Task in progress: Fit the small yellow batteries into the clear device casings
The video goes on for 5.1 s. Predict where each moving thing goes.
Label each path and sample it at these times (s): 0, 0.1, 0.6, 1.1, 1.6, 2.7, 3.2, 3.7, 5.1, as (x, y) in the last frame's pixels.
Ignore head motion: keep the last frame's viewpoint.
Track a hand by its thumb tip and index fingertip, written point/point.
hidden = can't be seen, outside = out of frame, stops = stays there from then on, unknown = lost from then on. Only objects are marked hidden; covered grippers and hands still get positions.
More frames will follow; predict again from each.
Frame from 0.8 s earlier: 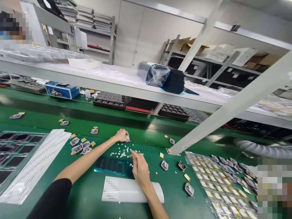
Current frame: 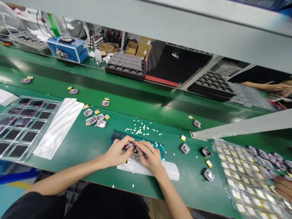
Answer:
clear purple casing with yellow battery: (131, 148) (129, 147) (129, 145) (128, 144) (128, 146) (127, 146) (127, 143) (127, 145) (130, 156)
metal tweezers: (139, 157) (137, 155) (133, 154) (137, 150) (136, 148) (135, 156) (137, 152) (134, 156) (151, 165)
left hand: (133, 146)/(136, 145) (132, 146)/(134, 144) (130, 146)/(133, 140) (128, 147)/(132, 143) (127, 145)/(132, 143) (132, 146)/(132, 148) (129, 145)/(131, 141) (129, 144)/(129, 142) (128, 157)/(132, 159)
right hand: (139, 146)/(133, 141) (138, 146)/(131, 142) (135, 145)/(131, 141) (137, 146)/(132, 146) (135, 145)/(130, 143) (137, 143)/(133, 140) (136, 144)/(131, 139) (140, 147)/(130, 142) (146, 158)/(140, 163)

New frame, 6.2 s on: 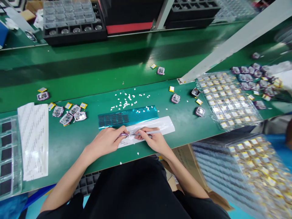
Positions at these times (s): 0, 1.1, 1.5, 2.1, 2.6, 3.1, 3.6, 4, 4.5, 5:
clear purple casing with yellow battery: (124, 134) (129, 134) (130, 134) (127, 127) (126, 123) (126, 124) (125, 128) (109, 110) (100, 107) (106, 113)
metal tweezers: (146, 132) (155, 131) (153, 131) (162, 127) (141, 114) (138, 113) (142, 98) (129, 114) (130, 130) (128, 131)
left hand: (123, 135)/(126, 134) (136, 142)/(135, 130) (136, 142)/(135, 130) (127, 128)/(130, 124) (123, 125)/(127, 124) (123, 125)/(128, 124) (123, 125)/(128, 127) (111, 112)/(111, 116) (108, 111)/(105, 111) (110, 112)/(105, 117)
right hand: (138, 131)/(135, 136) (146, 128)/(136, 134) (144, 127)/(134, 132) (149, 122)/(139, 125) (134, 111)/(131, 115) (131, 112)/(129, 118) (136, 97)/(130, 92) (126, 116)/(123, 108) (120, 127)/(116, 122) (119, 127)/(116, 123)

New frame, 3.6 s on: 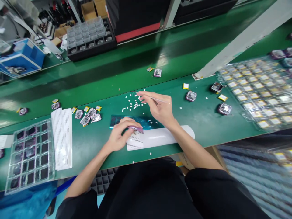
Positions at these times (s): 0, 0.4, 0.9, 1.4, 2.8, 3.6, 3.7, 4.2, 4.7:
clear purple casing with yellow battery: (136, 128) (120, 111) (111, 109) (118, 114) (120, 116) (108, 101) (107, 100) (102, 94) (102, 94)
clear purple casing with yellow battery: (157, 73) (157, 73) (157, 73) (157, 73) (157, 73) (157, 73) (157, 73) (150, 72) (134, 114)
metal tweezers: (151, 98) (138, 114) (140, 130) (139, 130) (142, 132) (148, 126) (148, 124) (149, 117) (145, 126)
left hand: (133, 125)/(139, 127) (122, 113)/(122, 117) (119, 112)/(117, 113) (121, 114)/(117, 118) (122, 115)/(122, 113) (110, 86)/(107, 86) (117, 79)/(117, 77) (140, 77)/(137, 79) (132, 118)/(134, 113)
right hand: (145, 98)/(138, 94) (136, 116)/(132, 109) (130, 127)/(127, 122) (130, 127)/(126, 123) (130, 129)/(123, 125) (134, 121)/(133, 116) (135, 120)/(133, 114) (145, 112)/(138, 112) (136, 118)/(137, 117)

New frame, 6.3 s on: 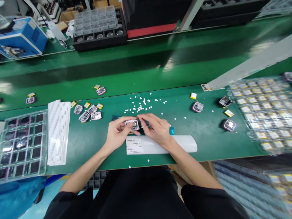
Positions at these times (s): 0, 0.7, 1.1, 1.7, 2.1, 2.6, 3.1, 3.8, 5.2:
clear purple casing with yellow battery: (132, 125) (132, 126) (132, 128) (137, 143) (137, 149) (136, 148) (147, 141) (147, 142) (132, 126)
metal tweezers: (146, 127) (139, 136) (146, 124) (164, 142) (164, 149) (172, 148) (174, 145) (173, 145) (159, 133)
left hand: (136, 122)/(137, 120) (135, 124)/(132, 124) (135, 126)/(135, 126) (140, 145)/(140, 144) (140, 149)/(141, 150) (138, 149)/(139, 151) (150, 149)/(153, 137) (150, 151)/(153, 138) (128, 126)/(133, 124)
right hand: (142, 118)/(135, 114) (142, 126)/(131, 119) (134, 123)/(133, 123) (163, 137)/(156, 146) (159, 143)/(153, 149) (166, 143)/(157, 146) (169, 139)/(159, 142) (166, 140)/(157, 143) (152, 131)/(146, 128)

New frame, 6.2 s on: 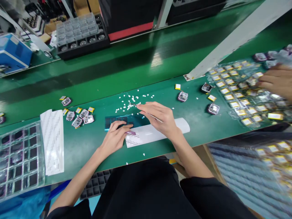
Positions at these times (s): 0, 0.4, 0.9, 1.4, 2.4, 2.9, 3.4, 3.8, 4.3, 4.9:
clear purple casing with yellow battery: (130, 133) (111, 112) (109, 115) (111, 115) (99, 106) (83, 103) stops
clear purple casing with yellow battery: (89, 119) (89, 119) (89, 119) (89, 119) (89, 119) (89, 119) (89, 119) (95, 123) (100, 119) (122, 120)
metal tweezers: (151, 114) (133, 123) (131, 132) (131, 132) (132, 127) (135, 126) (132, 132) (132, 131) (132, 129) (136, 129)
left hand: (128, 134)/(134, 134) (111, 112)/(111, 113) (111, 115)/(107, 119) (113, 115)/(109, 119) (102, 110)/(101, 111) (89, 124)/(89, 119) (87, 133)/(93, 129) (97, 124)/(88, 126) (96, 123)/(97, 120) (121, 120)/(121, 117)
right hand: (141, 113)/(134, 108) (126, 120)/(118, 117) (124, 128)/(114, 128) (122, 129)/(115, 128) (126, 123)/(113, 122) (129, 121)/(119, 120) (125, 130)/(115, 128) (125, 127)/(117, 126) (125, 127)/(118, 128) (125, 121)/(123, 121)

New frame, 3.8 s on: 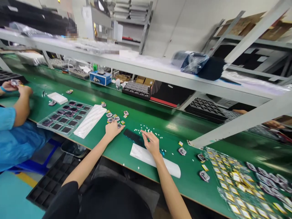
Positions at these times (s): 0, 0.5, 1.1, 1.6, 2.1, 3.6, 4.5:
clear purple casing with yellow battery: (119, 125) (124, 125) (142, 131) (139, 134) (140, 137) (138, 137) (141, 136)
left hand: (123, 125)/(117, 123) (124, 124)/(126, 123) (145, 127)/(144, 127) (141, 131)/(141, 130) (142, 133)/(144, 133) (141, 132)/(140, 133) (143, 132)/(144, 130)

